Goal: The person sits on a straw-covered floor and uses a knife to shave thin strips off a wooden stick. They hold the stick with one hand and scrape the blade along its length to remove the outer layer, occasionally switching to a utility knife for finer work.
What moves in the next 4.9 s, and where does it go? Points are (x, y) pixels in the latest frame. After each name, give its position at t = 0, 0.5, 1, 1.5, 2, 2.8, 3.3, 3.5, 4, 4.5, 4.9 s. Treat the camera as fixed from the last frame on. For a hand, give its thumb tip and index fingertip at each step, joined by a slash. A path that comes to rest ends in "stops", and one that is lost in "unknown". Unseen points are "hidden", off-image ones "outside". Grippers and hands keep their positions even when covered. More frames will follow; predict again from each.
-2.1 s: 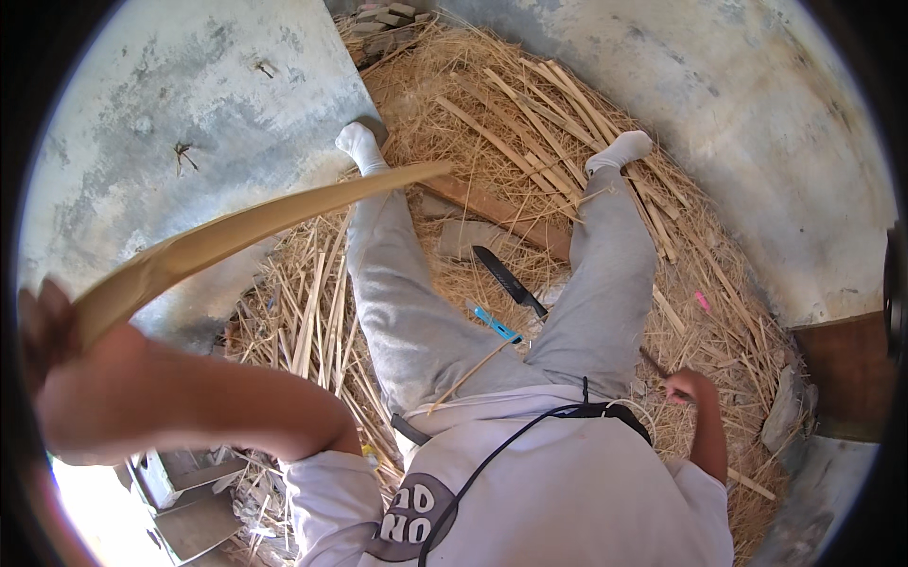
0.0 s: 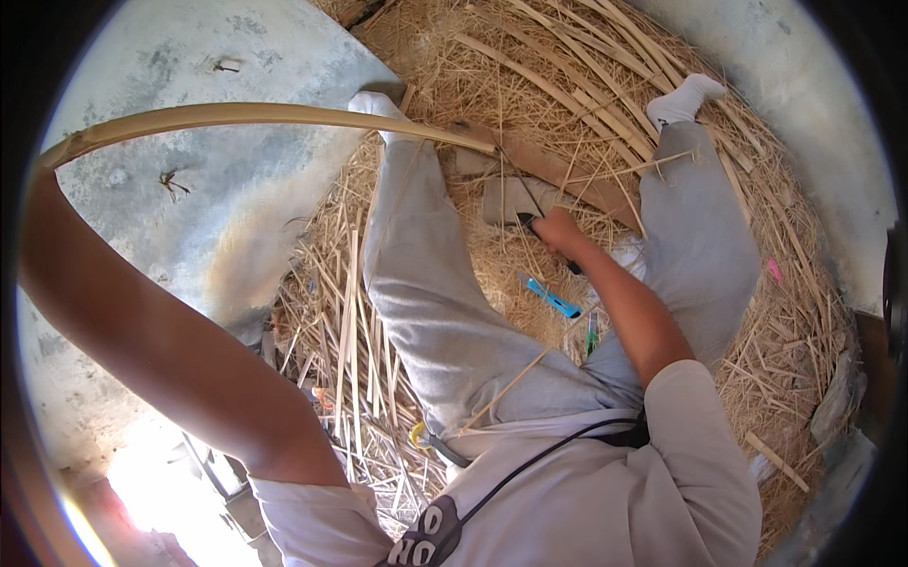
long bamboo strip: hidden hidden (257, 134) (245, 136) (243, 152) (258, 160) (255, 169) (256, 162) (256, 153) (266, 136) (266, 137)
wooden-handled knife: (532, 198) (522, 201) (522, 201) (521, 201) (524, 202) (540, 209) (529, 224) (526, 228) (535, 236) (535, 229) (535, 228)
right hand: (533, 224)/(541, 234) (524, 225)/(532, 227) (530, 229)/(539, 235) (523, 219)/(535, 228) (522, 217)/(531, 224) (526, 219)/(533, 229) (520, 237)/(528, 245) (529, 255)/(540, 264) (535, 255)/(543, 264) (533, 244)/(538, 255) (536, 252)/(542, 267)

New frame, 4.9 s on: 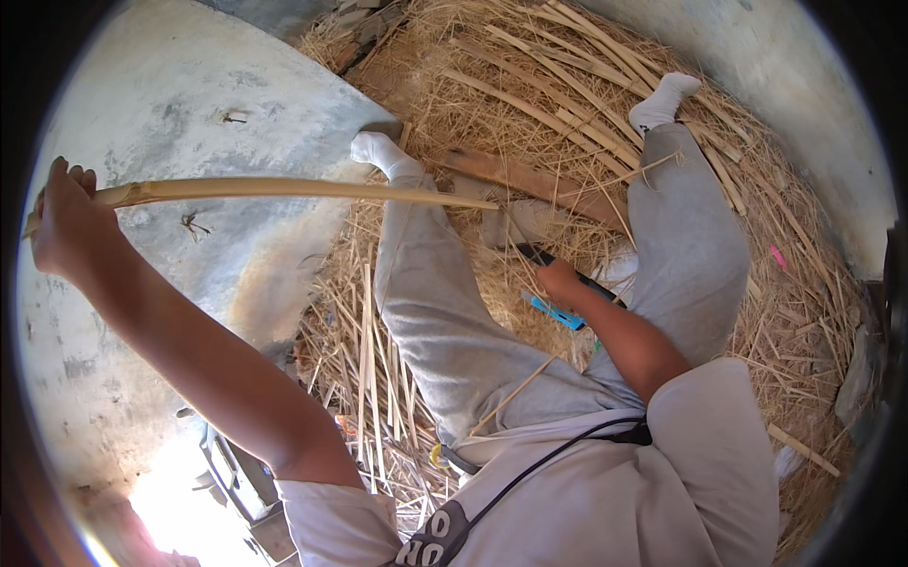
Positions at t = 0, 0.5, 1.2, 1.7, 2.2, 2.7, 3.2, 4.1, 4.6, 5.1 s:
long bamboo strip: (277, 186) (273, 191) (276, 203) (276, 207) (285, 197) (281, 194) (277, 188) (267, 184) (260, 190) (263, 178)
left hand: (69, 165)/(66, 184) (66, 167)/(62, 187) (68, 182)/(65, 203) (63, 192)/(61, 213) (68, 178)/(65, 193) (68, 168)/(65, 190) (71, 158)/(63, 184) (69, 145)/(64, 171) (68, 154)/(63, 176) (69, 137)/(62, 165)
right hand: (535, 271)/(542, 284) (532, 266)/(542, 279) (518, 243)/(522, 249) (514, 245)/(516, 251) (514, 249)/(518, 252) (520, 244)/(526, 254) (519, 250)/(529, 260) (528, 272)/(534, 284) (532, 279)/(541, 290) (542, 291)/(550, 301)

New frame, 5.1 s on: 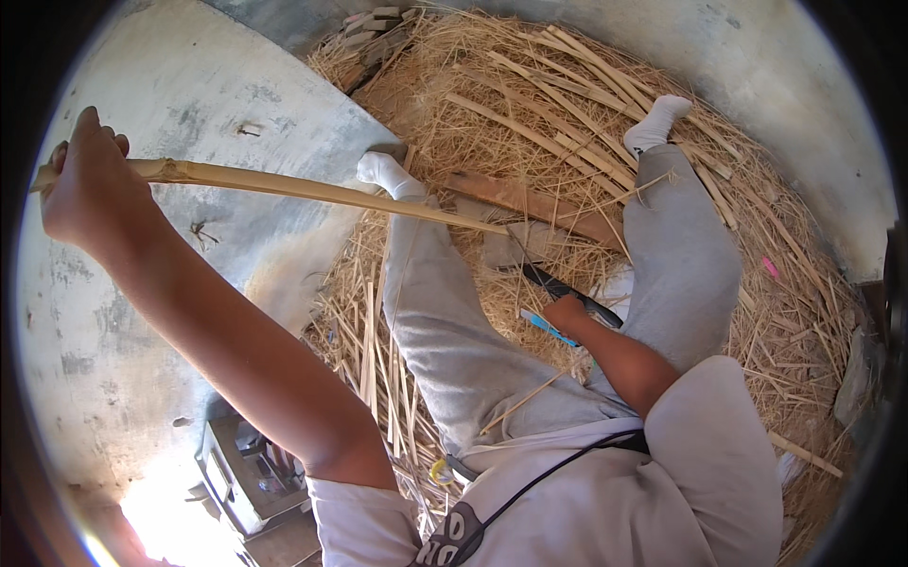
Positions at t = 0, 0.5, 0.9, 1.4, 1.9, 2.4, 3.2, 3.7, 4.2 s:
long bamboo strip: (284, 186) (287, 188) (291, 237) (289, 318) (302, 443) (468, 160) (706, 121) (742, 136) (743, 320)
wooden-handled knife: (533, 268) (528, 268) (550, 249) (558, 278) stops
blue utility knife: (549, 327) (549, 327) (547, 321) (544, 314) (611, 287) outside hidden hidden hidden
left hand: (96, 119)/(85, 147) (93, 121)/(86, 146) (81, 215)/(79, 236) (74, 354)/(76, 368) unknown
right hand: (542, 309)/(549, 319) (547, 311)/(558, 319) (572, 267)/(582, 260) (552, 330)/(559, 323) (592, 300)/(588, 256) (562, 343)/(569, 303) (765, 151)/(718, 204) (812, 127)/(808, 199) unknown

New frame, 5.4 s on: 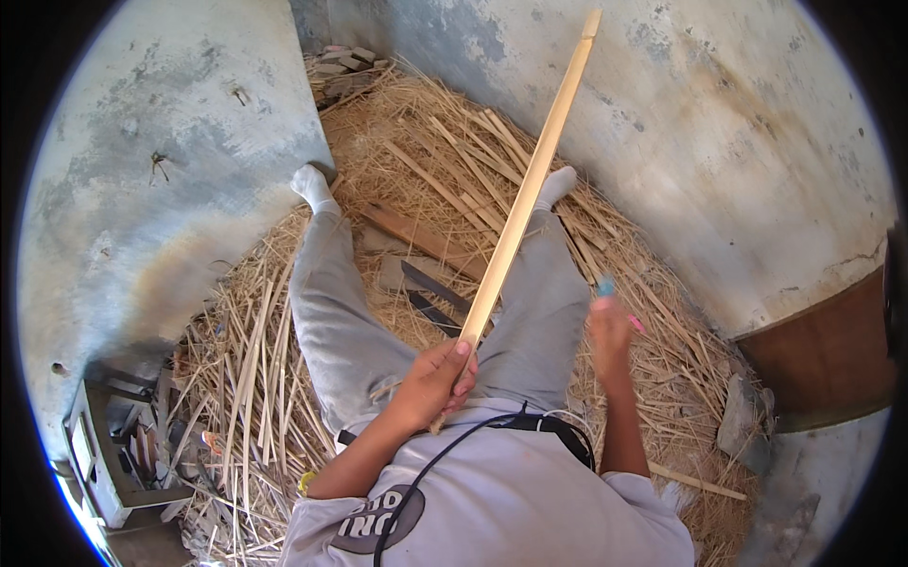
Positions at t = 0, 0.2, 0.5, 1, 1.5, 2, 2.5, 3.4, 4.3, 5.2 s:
long bamboo strip: (522, 207) (542, 216) (541, 217) (560, 248) (553, 257) (566, 253) (568, 255) (551, 262) (554, 296) (512, 380)
blue utility knife: (606, 289) (513, 345) (514, 337) (622, 224) (613, 209) (560, 295) (564, 291) (549, 302) (569, 300) (593, 354)
left hand: (466, 342)/(474, 371) (468, 354)/(474, 382) (463, 358)/(468, 388) (447, 389)/(446, 416) (457, 391)/(449, 411) (443, 384)/(432, 404) (445, 394)/(436, 408) (413, 397)/(400, 411) (406, 424)/(391, 434) (353, 447)/(339, 452)
right hand: (601, 308)/(595, 314) (508, 354)/(520, 350) (508, 352)/(537, 348) (613, 238)/(622, 259) (616, 220)/(627, 243) (567, 292)/(587, 303) (557, 304)/(589, 306) (555, 304)/(579, 309) (580, 301)/(592, 322) (595, 358)/(595, 382)

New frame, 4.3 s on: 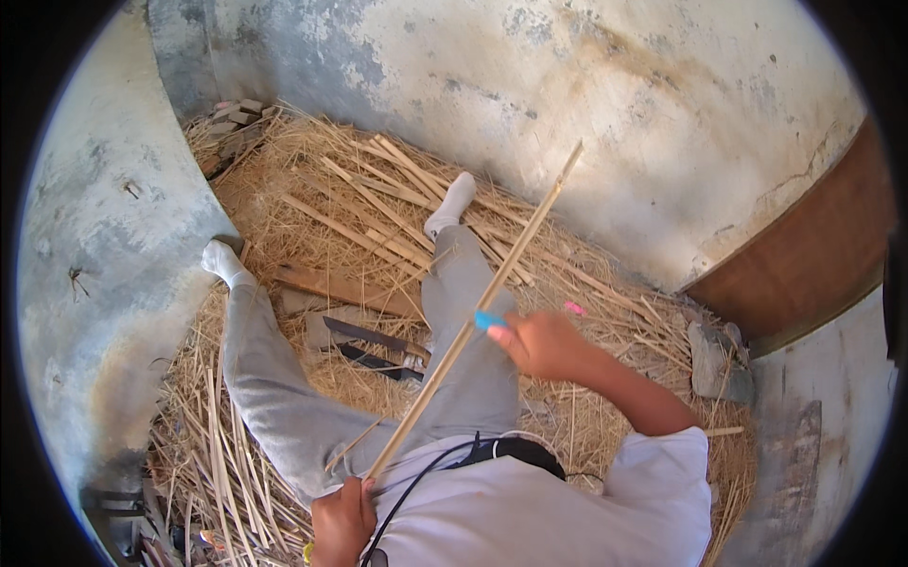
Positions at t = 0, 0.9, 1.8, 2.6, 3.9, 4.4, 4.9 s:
long bamboo strip: (474, 320) (458, 414) (447, 421) (447, 409) (432, 221) (403, 219) (414, 195)
blue utility knife: (490, 322) (535, 359) (510, 384) (547, 333) (455, 365) (431, 339) (437, 270)
left hand: (370, 485)/(359, 498) (329, 523)/(318, 530) (285, 534)/(290, 539) (304, 519)/(291, 534) (397, 423)/(402, 441) (404, 406)/(408, 420) (409, 400)/(413, 415)
right hand: (500, 321)/(521, 334) (537, 363)/(546, 385) (515, 390)/(527, 407) (550, 339)/(554, 358) (444, 380)/(478, 362) (403, 339)/(417, 336) (427, 267)/(437, 270)

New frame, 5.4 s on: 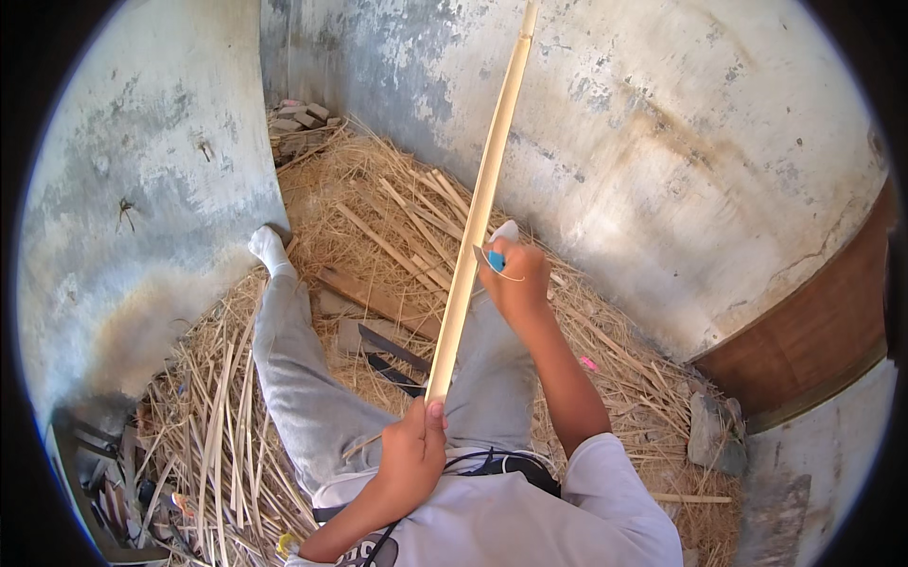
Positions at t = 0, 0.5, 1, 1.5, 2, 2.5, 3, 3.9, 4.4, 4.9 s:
long bamboo strip: (478, 218) (503, 242) (513, 270) (484, 263) (514, 262) (477, 253) (486, 273) (486, 289) (490, 310) (507, 301)
blue utility knife: (495, 261) (536, 216) (597, 171) (570, 162) (609, 155) (504, 272) (525, 238) (507, 281) (528, 287) (555, 309)
left hand: (439, 406)/(439, 422) (435, 427)/(435, 444) (404, 456)/(398, 477) (380, 460)/(378, 468) (374, 465)/(377, 484) (422, 455)/(416, 472) (420, 464)/(413, 461) (408, 470)/(402, 467) (391, 478)/(383, 473) (403, 470)/(393, 462)
right hand: (484, 256)/(498, 268) (526, 220)/(527, 223) (598, 178)/(598, 179) (574, 159)/(576, 165) (588, 150)/(594, 167) (499, 251)/(510, 269) (528, 246)/(532, 248) (530, 261)/(529, 260) (537, 264)/(541, 262) (540, 300)/(546, 309)

